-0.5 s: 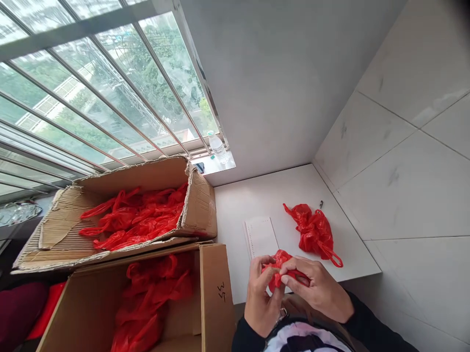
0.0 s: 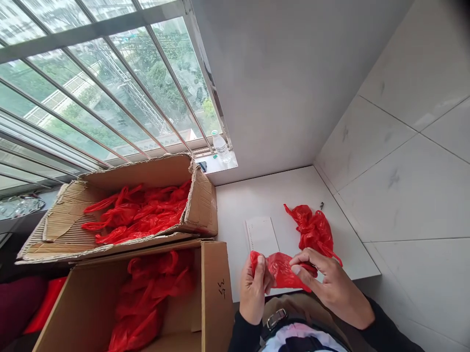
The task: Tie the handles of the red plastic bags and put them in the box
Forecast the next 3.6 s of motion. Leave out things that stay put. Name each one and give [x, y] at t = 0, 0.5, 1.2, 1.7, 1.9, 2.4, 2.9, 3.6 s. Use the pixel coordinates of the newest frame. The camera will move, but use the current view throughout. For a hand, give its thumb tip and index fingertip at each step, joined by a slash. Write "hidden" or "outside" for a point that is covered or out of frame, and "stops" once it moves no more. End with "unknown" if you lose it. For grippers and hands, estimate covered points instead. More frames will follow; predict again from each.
red plastic bag: [280, 271] [274, 276] [281, 287] [259, 266] [256, 264] [269, 273] [264, 254] [263, 255]
left hand: [262, 256]/[266, 271] [291, 275]/[298, 281] [282, 275]/[295, 282] [282, 280]/[285, 279] [271, 284]/[280, 268] [262, 265]/[266, 262] [248, 275]/[249, 282] [234, 277]/[234, 289]
right hand: [295, 267]/[293, 272] [287, 283]/[272, 277] [289, 274]/[289, 273] [284, 267]/[279, 260] [274, 254]/[263, 251] [274, 258]/[275, 268] [285, 248]/[287, 260] [294, 234]/[301, 245]

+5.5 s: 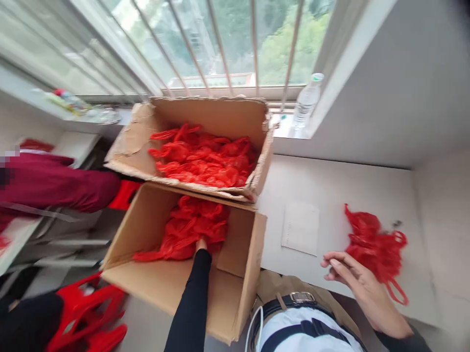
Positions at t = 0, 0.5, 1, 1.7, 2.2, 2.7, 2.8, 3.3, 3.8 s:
red plastic bag: [378, 257] [378, 257] [384, 241] [353, 257] [338, 255] [331, 252] [332, 253] [337, 252] [345, 255]
right hand: [332, 263]/[323, 258] [382, 256]/[380, 254] [398, 254]/[401, 249] [384, 265]/[373, 250] [372, 265]/[367, 263] [359, 264]/[356, 265] [365, 265]/[361, 265] [375, 262]/[374, 266] [383, 261]/[382, 267]

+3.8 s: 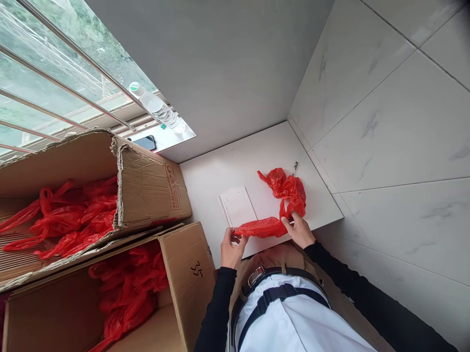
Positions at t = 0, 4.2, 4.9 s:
left hand: [246, 234]/[241, 234] [245, 228]/[246, 227] [236, 235]/[234, 240]
right hand: [283, 217]/[286, 220] [265, 234]/[264, 227] [298, 225]/[294, 222]

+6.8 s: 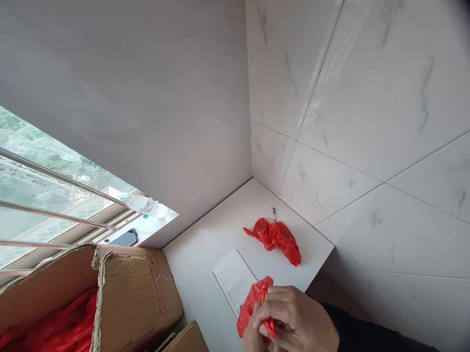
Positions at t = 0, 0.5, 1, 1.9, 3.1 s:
red plastic bag: [255, 305] [267, 306] [245, 297] [252, 324] outside
right hand: [261, 325]/[255, 328] [266, 294]/[266, 300] [267, 312]/[266, 313] [254, 304]/[245, 306] outside

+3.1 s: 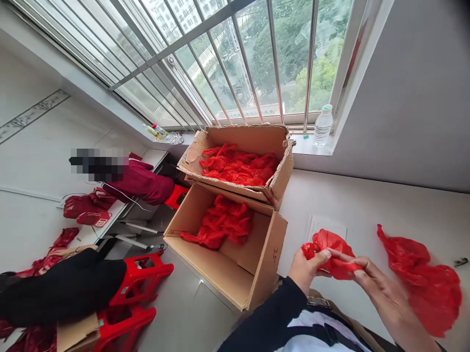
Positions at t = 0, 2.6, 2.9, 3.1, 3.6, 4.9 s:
red plastic bag: [435, 296] [431, 266] [446, 279] [431, 288] [370, 273] [348, 260]
right hand: [353, 272]/[340, 259] [423, 278]/[419, 272] [459, 288]/[446, 280] [469, 298]/[461, 285] [412, 291]/[402, 285] [392, 278]/[391, 279]

